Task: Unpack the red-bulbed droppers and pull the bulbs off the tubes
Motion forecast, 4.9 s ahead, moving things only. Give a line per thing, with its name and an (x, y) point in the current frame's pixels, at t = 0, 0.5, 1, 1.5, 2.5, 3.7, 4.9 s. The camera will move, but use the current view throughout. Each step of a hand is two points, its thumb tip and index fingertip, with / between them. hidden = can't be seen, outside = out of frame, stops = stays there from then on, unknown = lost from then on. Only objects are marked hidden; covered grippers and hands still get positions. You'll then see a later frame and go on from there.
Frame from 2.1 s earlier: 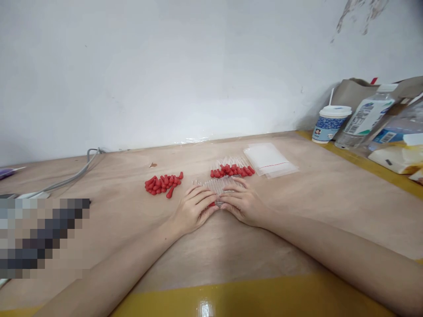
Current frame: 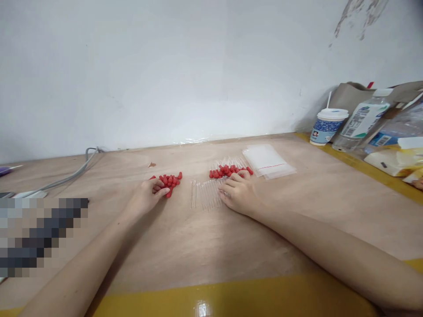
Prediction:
red dropper bulb: hidden hidden hidden (227, 163) hidden (256, 177) hidden
clear dropper tube: hidden hidden hidden (217, 161) (215, 206) (181, 187) hidden
left hand: (169, 189)/(164, 189) (212, 217)/(213, 190) (203, 205)/(204, 183) (199, 200)/(202, 182) (211, 208)/(215, 204) (174, 192)/(180, 185) (198, 211)/(191, 186)
right hand: (221, 190)/(223, 193) (213, 203)/(219, 193) (225, 172)/(228, 168) (232, 165)/(229, 165) (221, 206)/(219, 204) (258, 180)/(255, 178) (246, 168)/(248, 173)

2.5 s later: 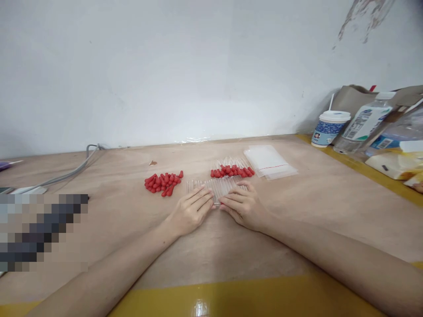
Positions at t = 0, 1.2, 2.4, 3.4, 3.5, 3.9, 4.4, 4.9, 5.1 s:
clear dropper tube: (216, 205) (182, 186) hidden hidden hidden hidden hidden hidden hidden
red dropper bulb: hidden hidden (248, 170) (230, 200) (228, 203) (229, 205) (229, 208) (230, 211) (248, 192)
clear dropper tube: hidden hidden hidden (218, 200) (217, 203) (221, 207) (221, 209) (221, 210) (194, 192)
left hand: (212, 207)/(216, 203) (175, 190)/(182, 183) (199, 210)/(192, 185) (209, 203)/(214, 196) (212, 205)/(216, 200) (218, 210)/(221, 206) (216, 212)/(221, 211) (213, 214)/(220, 213) (194, 197)/(198, 196)
right hand: (223, 205)/(220, 203) (259, 180)/(256, 178) (248, 168)/(250, 173) (236, 201)/(234, 199) (235, 203)/(232, 201) (226, 208)/(223, 205) (228, 212)/(225, 209) (234, 213)/(227, 210) (248, 193)/(243, 189)

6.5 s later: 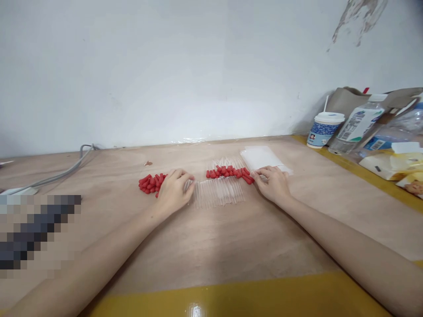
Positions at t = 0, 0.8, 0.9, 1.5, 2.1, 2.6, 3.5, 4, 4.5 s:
red dropper bulb: hidden (206, 177) (210, 186) hidden hidden hidden hidden hidden hidden
clear dropper tube: hidden (214, 166) (219, 174) (219, 197) (217, 209) (216, 209) hidden hidden hidden
left hand: (195, 181)/(194, 180) (204, 176)/(203, 180) (205, 190)/(203, 192) (211, 203)/(218, 190) (213, 213)/(217, 212) (201, 209)/(207, 207) (170, 191)/(174, 187) (177, 189)/(178, 189) (177, 186)/(181, 178)
right hand: (253, 173)/(253, 177) (242, 180)/(242, 185) (231, 189)/(231, 193) (229, 197)/(224, 195) (223, 212)/(220, 210) (236, 207)/(227, 206) (256, 175)/(255, 176) (255, 173)/(253, 174) (245, 166)/(249, 170)

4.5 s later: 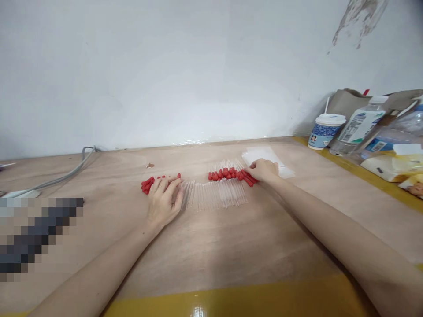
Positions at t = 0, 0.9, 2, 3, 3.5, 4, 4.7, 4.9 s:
red dropper bulb: hidden (238, 192) (222, 211) (258, 172) (256, 173) hidden hidden hidden
clear dropper tube: hidden (222, 191) (216, 210) (180, 179) (179, 187) (181, 192) hidden hidden
left hand: (180, 188)/(183, 181) (199, 200)/(204, 188) (213, 212)/(216, 211) (174, 186)/(179, 181) (174, 190)/(177, 187) (183, 192)/(183, 188) (200, 207)/(190, 181) (203, 211)/(190, 180)
right hand: (246, 168)/(250, 172) (240, 195)/(235, 192) (224, 213)/(219, 209) (257, 173)/(254, 167) (257, 176)/(257, 175) (254, 175)/(254, 176) (246, 165)/(252, 168) (245, 166)/(250, 169)

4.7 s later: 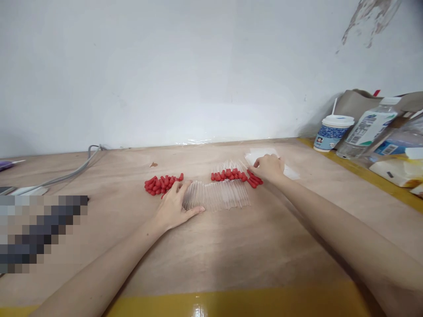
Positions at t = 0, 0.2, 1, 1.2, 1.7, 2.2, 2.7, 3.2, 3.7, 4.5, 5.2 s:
red dropper bulb: hidden hidden (252, 178) (236, 198) (240, 193) (245, 188) (249, 183) (264, 169) (258, 173) hidden hidden
clear dropper tube: hidden hidden (235, 172) (217, 198) (220, 206) (219, 209) (188, 182) (184, 184) (188, 190) hidden hidden
left hand: (202, 208)/(193, 181) (206, 212)/(193, 181) (195, 194)/(192, 180) (200, 199)/(204, 188) (216, 211)/(219, 207) (211, 211)/(216, 210) (184, 189)/(189, 184) (179, 190)/(184, 185) (191, 191)/(188, 190) (188, 190)/(189, 186) (187, 189)/(188, 180)
right hand: (249, 166)/(255, 170) (248, 167)/(253, 170) (243, 175)/(240, 172) (235, 197)/(231, 196) (224, 210)/(220, 205) (227, 211)/(224, 208) (250, 185)/(247, 180) (264, 173)/(263, 171) (259, 171)/(259, 175) (253, 171)/(254, 171) (237, 165)/(238, 172)

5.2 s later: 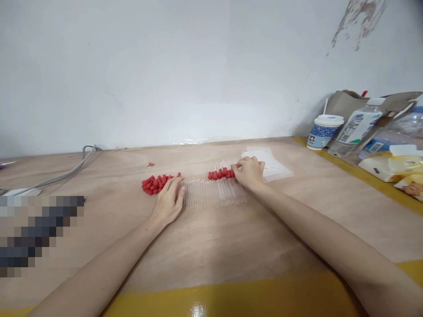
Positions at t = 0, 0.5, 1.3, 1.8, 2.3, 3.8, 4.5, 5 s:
red dropper bulb: (239, 168) (230, 190) hidden hidden (247, 179) hidden hidden hidden
clear dropper tube: hidden (213, 192) (216, 203) (217, 206) (182, 180) hidden hidden hidden
red dropper bulb: hidden hidden hidden hidden hidden (250, 174) (248, 178) (220, 201)
left hand: (184, 188)/(185, 179) (198, 198)/(205, 186) (214, 207)/(218, 204) (212, 210)/(219, 208) (178, 186)/(183, 179) (192, 206)/(198, 191) (189, 195)/(194, 181) (205, 204)/(210, 196)
right hand: (233, 164)/(235, 171) (236, 188)/(230, 189) (220, 207)/(217, 204) (223, 209)/(218, 206) (251, 177)/(245, 173) (239, 174)/(240, 173) (238, 176)/(235, 174) (229, 201)/(222, 198)

